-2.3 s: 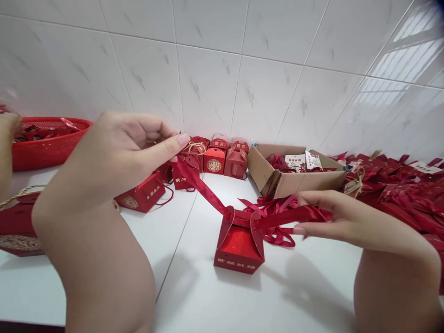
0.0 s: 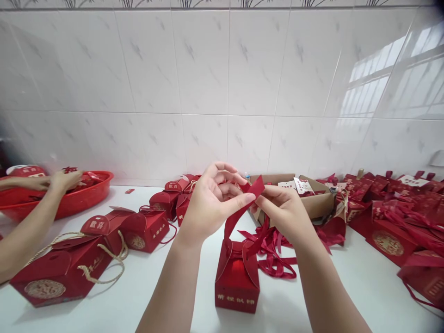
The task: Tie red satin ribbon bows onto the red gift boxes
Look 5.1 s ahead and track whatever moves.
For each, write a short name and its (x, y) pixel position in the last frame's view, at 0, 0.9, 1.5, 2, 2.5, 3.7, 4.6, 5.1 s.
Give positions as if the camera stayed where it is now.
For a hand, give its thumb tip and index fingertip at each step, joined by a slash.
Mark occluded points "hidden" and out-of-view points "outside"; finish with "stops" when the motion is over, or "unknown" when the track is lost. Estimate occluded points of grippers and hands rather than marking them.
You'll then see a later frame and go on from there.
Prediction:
red satin ribbon: (246, 202) (241, 208) (241, 200) (244, 210) (240, 256) (248, 247) (236, 253) (250, 243)
left hand: (253, 194)/(235, 176) (245, 194)/(230, 207) (243, 199)/(244, 202) (207, 197)/(209, 191) (189, 244)/(189, 241) (252, 249)/(249, 253) (230, 258)/(213, 271) (242, 241)/(244, 235)
right hand: (254, 197)/(246, 201) (253, 208)/(253, 220) (247, 197)/(252, 213) (283, 211)/(305, 224) (316, 257)/(313, 254) (254, 250)/(250, 251) (244, 256)/(241, 256) (241, 253)/(245, 268)

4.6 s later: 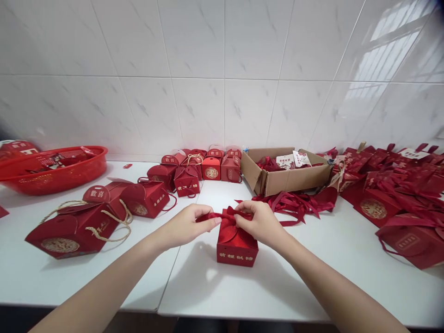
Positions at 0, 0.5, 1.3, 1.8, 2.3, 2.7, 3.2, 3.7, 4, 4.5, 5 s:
small red gift box with gold lettering: (237, 242) (237, 242) (237, 242) (237, 242) (237, 242) (237, 242) (233, 247) (234, 252) (235, 251) (237, 244) (239, 243)
red satin ribbon: (229, 216) (243, 208) (240, 209) (237, 216) (236, 214) (234, 217) (240, 220) (241, 225) (241, 222) (240, 225) (243, 222)
left hand: (222, 219)/(207, 230) (234, 204)/(236, 201) (236, 217)/(233, 214) (236, 216)/(231, 217) (231, 219)/(234, 219) (227, 214)/(231, 211) (234, 223)/(239, 224) (233, 219)/(238, 224) (230, 222)/(235, 223) (227, 225)/(230, 227) (231, 220)/(225, 226)
right hand: (237, 218)/(233, 218) (233, 216)/(237, 227) (236, 216)/(248, 219) (237, 225)/(233, 213) (238, 221)/(236, 223) (233, 220)/(234, 233) (245, 209)/(242, 232) (245, 220)/(242, 218) (248, 221)/(248, 222) (254, 224)/(249, 218) (253, 211)/(269, 227)

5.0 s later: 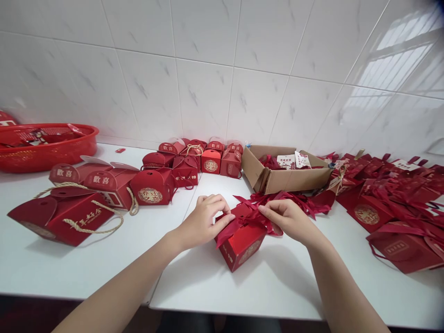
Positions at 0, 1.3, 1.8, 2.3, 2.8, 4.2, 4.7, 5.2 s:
small red gift box with gold lettering: (240, 240) (239, 239) (279, 263) (407, 279) outside hidden hidden hidden
red satin ribbon: (244, 218) (243, 222) (288, 248) (433, 266) outside hidden hidden hidden
dark red gift box with rope handles: (62, 216) (62, 216) (62, 216) (62, 216) (62, 216) (62, 216) (59, 221) (59, 263)
dusty red gift box with rope handles: (112, 186) (112, 186) (112, 186) (112, 186) (112, 186) (112, 186) (113, 190) (147, 227)
red gift box with round gold emblem: (153, 187) (153, 187) (153, 187) (153, 187) (153, 187) (153, 187) (153, 187) (171, 194)
left hand: (233, 215)/(226, 221) (219, 197)/(219, 206) (238, 221)/(241, 221) (247, 234)/(247, 229) (247, 234)/(248, 229) (105, 200)/(85, 183) (131, 194)/(117, 174) (144, 228)/(127, 203)
right hand: (258, 208)/(272, 225) (272, 245)/(266, 213) (289, 289)/(299, 226) (399, 284)/outside outside (223, 237)/(221, 211) (224, 237)/(220, 212) (224, 237)/(222, 209)

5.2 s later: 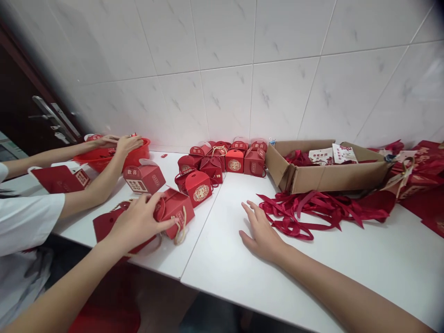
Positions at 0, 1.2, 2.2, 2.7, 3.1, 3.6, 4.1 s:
dark red gift box with rope handles: (121, 229) (233, 168) (228, 162) stops
dusty red gift box with rope handles: (175, 213) (256, 176) (253, 164) stops
red gift box with round gold emblem: (196, 189) (198, 184) (248, 196) (253, 191) stops
dusty red gift box with square print: (144, 179) (144, 179) (144, 179) (144, 179) (139, 179) (189, 172) (227, 182)
left hand: (177, 216)/(165, 195) (238, 190)/(242, 165) (241, 201)/(238, 180) (172, 170)/(155, 161) (151, 179)/(118, 164) (184, 177)/(184, 161) (206, 178)/(191, 162)
right hand: (244, 231)/(242, 204) (279, 201)/(275, 198) (270, 191)/(264, 184) (260, 189)/(270, 171) (261, 190)/(267, 174) (262, 189)/(262, 177) (265, 187)/(265, 176)

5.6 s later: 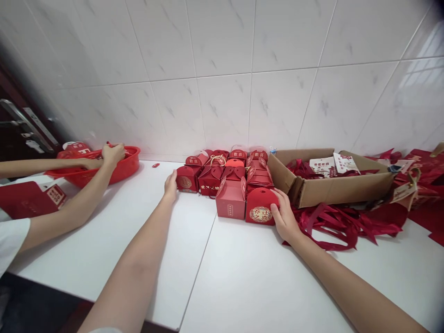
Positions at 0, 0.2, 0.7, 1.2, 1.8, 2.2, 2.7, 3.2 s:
left hand: (175, 170)/(178, 171) (180, 168)/(187, 170) (171, 172)/(166, 173) (175, 172)/(165, 171) (185, 174)/(166, 168) (197, 179)/(176, 164) (215, 186)/(213, 173) (224, 194)/(221, 178)
right hand: (272, 204)/(270, 191) (272, 204)/(269, 191) (270, 204)/(268, 191) (267, 205)/(267, 190) (266, 204)/(268, 187) (261, 209)/(275, 184) (265, 204)/(262, 188) (311, 172)/(303, 173)

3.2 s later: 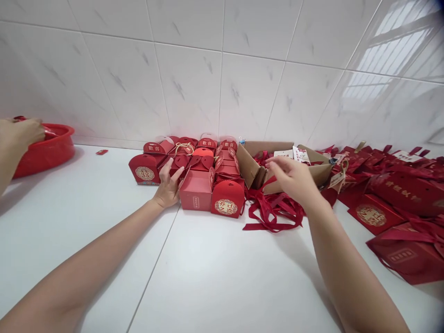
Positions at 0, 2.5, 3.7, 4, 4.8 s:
red gift box with round gold emblem: (228, 200) (235, 203) (236, 248) (233, 250) (229, 244)
red satin ribbon: (260, 194) hidden (261, 269) stops
left hand: (189, 187)/(185, 170) (243, 226)/(242, 196) (247, 276)/(230, 247) (227, 246)/(236, 225) (222, 220)/(237, 217)

